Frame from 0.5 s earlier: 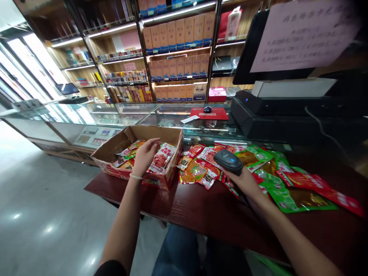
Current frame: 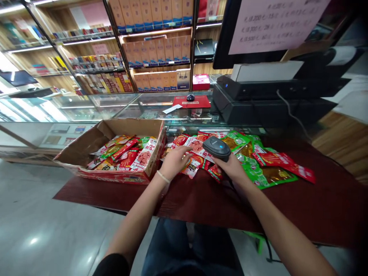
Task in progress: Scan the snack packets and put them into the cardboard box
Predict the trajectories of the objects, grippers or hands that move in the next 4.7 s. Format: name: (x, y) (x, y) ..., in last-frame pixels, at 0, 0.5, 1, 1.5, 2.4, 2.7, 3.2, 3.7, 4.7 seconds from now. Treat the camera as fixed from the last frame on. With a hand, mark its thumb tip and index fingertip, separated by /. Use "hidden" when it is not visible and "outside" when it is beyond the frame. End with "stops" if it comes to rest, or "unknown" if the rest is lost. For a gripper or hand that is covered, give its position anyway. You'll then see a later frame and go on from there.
black handheld barcode scanner: (217, 148) (219, 149) (222, 148) (219, 151) (220, 143) (209, 143) (214, 142) (225, 145) (222, 148)
orange snack packet with green edge: (182, 158) (185, 154) (188, 151) (188, 144) (178, 140) (147, 138) (148, 143) stops
small white and pink snack packet: (191, 168) (191, 168) (191, 168) (191, 168) (191, 168) (191, 168) (191, 168) (193, 175) (188, 146)
left hand: (191, 156)/(193, 151) (191, 168)/(189, 154) (180, 148)/(182, 147) (179, 146)/(181, 145) (174, 148)/(180, 137) (144, 147)/(147, 130) (151, 142)/(156, 134) (201, 169)/(196, 165) (186, 145)/(185, 144)
right hand: (210, 158)/(215, 162) (212, 158)/(213, 157) (215, 157)/(220, 163) (213, 159)/(216, 150) (213, 153)/(219, 162) (202, 154)/(209, 162) (206, 153)/(213, 158) (219, 154)/(225, 159) (217, 156)/(218, 147)

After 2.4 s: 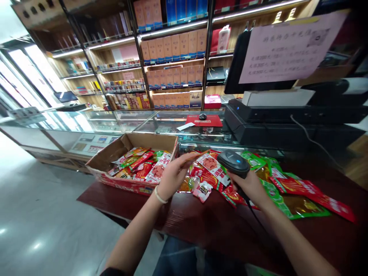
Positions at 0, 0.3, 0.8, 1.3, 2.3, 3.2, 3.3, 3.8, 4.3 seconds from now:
black handheld barcode scanner: (233, 163) (222, 161) (227, 162) (238, 165) (236, 168) (233, 168) (237, 164) (228, 161) (251, 154)
orange snack packet with green edge: (193, 157) (164, 152) (164, 157) stops
small white and pink snack packet: (202, 191) (202, 191) (202, 191) (205, 193) (201, 163) (202, 158) (205, 158) (164, 162) (164, 162)
left hand: (189, 164)/(195, 155) (161, 160)/(165, 145) (169, 157)/(174, 150) (213, 188)/(208, 182) (198, 161)/(198, 161) (208, 163)/(205, 157) (211, 162)/(208, 156) (160, 155)/(163, 150) (172, 152)/(175, 147)
right hand: (226, 172)/(232, 182) (215, 172)/(222, 181) (219, 172)/(226, 177) (233, 174)/(239, 180) (230, 176)/(231, 167) (227, 177)/(228, 178) (229, 173)/(234, 181) (220, 169)/(224, 176) (242, 162)/(248, 171)

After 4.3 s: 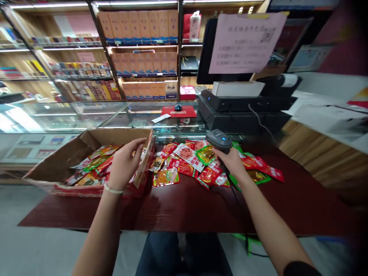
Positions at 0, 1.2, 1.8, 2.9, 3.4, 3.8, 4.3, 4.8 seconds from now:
black handheld barcode scanner: (219, 140) (237, 143) (207, 158) (208, 154) (205, 154) (222, 147) (254, 141) (254, 140)
green snack packet with clear window: (206, 155) (188, 140) (173, 146) (135, 130) (137, 143) (130, 143) stops
left hand: (143, 147)/(147, 140) (189, 143)/(190, 142) (179, 150)/(174, 150) (136, 135)/(128, 124) (134, 142)/(136, 138) (176, 145)/(177, 140) (223, 160)/(223, 152) (217, 154)/(219, 152)
right hand: (212, 149)/(217, 157) (229, 149)/(231, 156) (205, 166)/(205, 156) (202, 164)/(208, 170) (200, 164)/(205, 167) (215, 156)/(218, 156) (246, 148)/(249, 155) (245, 147)/(248, 155)

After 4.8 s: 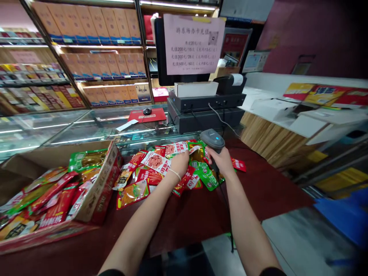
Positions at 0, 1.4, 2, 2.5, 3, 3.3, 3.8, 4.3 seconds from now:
black handheld barcode scanner: (212, 140) (179, 159) (176, 153) (161, 152) (176, 148) (185, 148) (187, 150) (190, 148)
white and red snack packet: hidden (158, 163) (86, 146) (86, 177) stops
white and red snack packet: (156, 163) (156, 163) (156, 163) (156, 163) (156, 163) (156, 163) (164, 167) (139, 157)
left hand: (185, 157)/(188, 154) (155, 166)/(157, 161) (81, 152)/(85, 145) (67, 168)/(75, 161) (124, 164)/(130, 155) (159, 169)/(165, 161) (163, 173)/(168, 163) (141, 157)/(142, 156)
right hand: (206, 147)/(210, 155) (175, 169)/(176, 162) (170, 164)/(177, 171) (154, 164)/(163, 168) (170, 158)/(178, 163) (180, 157)/(186, 163) (181, 159)/(185, 163) (183, 157)/(188, 166)

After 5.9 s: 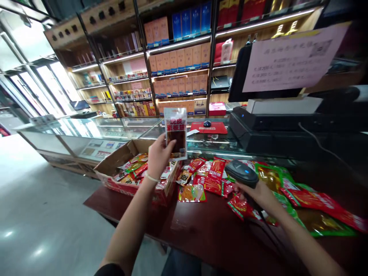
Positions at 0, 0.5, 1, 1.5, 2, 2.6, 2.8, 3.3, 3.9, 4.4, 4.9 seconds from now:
black handheld barcode scanner: (241, 173) (222, 167) (223, 172) (224, 171) (225, 171) (217, 183) (218, 179) (220, 175) (227, 172) (229, 172) (231, 171)
white and red snack packet: (176, 133) (160, 163) stops
small yellow and white snack packet: (184, 177) (184, 177) (188, 178) (192, 179) (196, 180) (194, 176) (194, 175) hidden hidden (161, 163) (161, 163)
orange snack packet with green and red edge: (191, 193) (191, 193) (191, 193) (191, 193) (191, 193) (191, 193) (191, 193) (191, 193) (191, 193) (191, 193) (199, 198)
left hand: (176, 142)/(174, 137) (157, 153)/(159, 148) (195, 170)/(199, 164) (190, 181)/(197, 171) (196, 171)/(194, 169) (195, 174)/(194, 169) (197, 173)/(195, 168) (163, 156)/(164, 147) (169, 158)/(172, 153) (206, 197)/(203, 186) (203, 186)/(202, 179)
right hand: (235, 182)/(237, 188) (216, 175)/(216, 172) (218, 180)/(220, 179) (219, 181)/(223, 182) (220, 181)/(223, 181) (218, 194)/(214, 180) (217, 188)/(215, 176) (215, 185)/(215, 176) (221, 181)/(225, 184) (225, 182)/(225, 180) (226, 181)/(231, 184)

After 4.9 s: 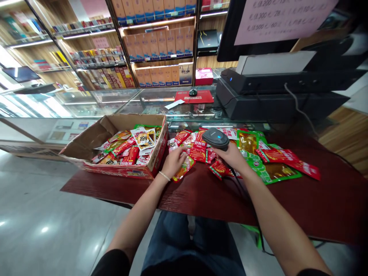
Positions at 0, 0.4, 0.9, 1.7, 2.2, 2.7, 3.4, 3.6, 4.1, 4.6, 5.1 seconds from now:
black handheld barcode scanner: (216, 139) (223, 135) (223, 134) (223, 135) (223, 135) (224, 136) (218, 139) (227, 133) (213, 140) (218, 138) (231, 131)
orange snack packet with green and red edge: (184, 168) (190, 147) (189, 140) (199, 159) (202, 167) (186, 137) (186, 132) (190, 127) (145, 133) stops
left hand: (188, 157)/(187, 151) (183, 138)/(179, 135) (180, 130)/(184, 135) (190, 145)/(192, 144) (196, 157)/(194, 156) (177, 135)/(178, 136) (183, 132)/(180, 131) (184, 126)/(179, 122) (141, 125)/(134, 114) (184, 136)/(187, 129) (203, 167)/(203, 151)
right hand: (210, 149)/(215, 151) (215, 144)/(220, 149) (215, 143)/(221, 149) (215, 143)/(220, 151) (216, 143)/(222, 150) (217, 144)/(220, 146) (214, 148)/(216, 146) (217, 143)/(223, 150) (206, 149)/(214, 156) (211, 146)/(216, 149) (223, 140)/(228, 145)

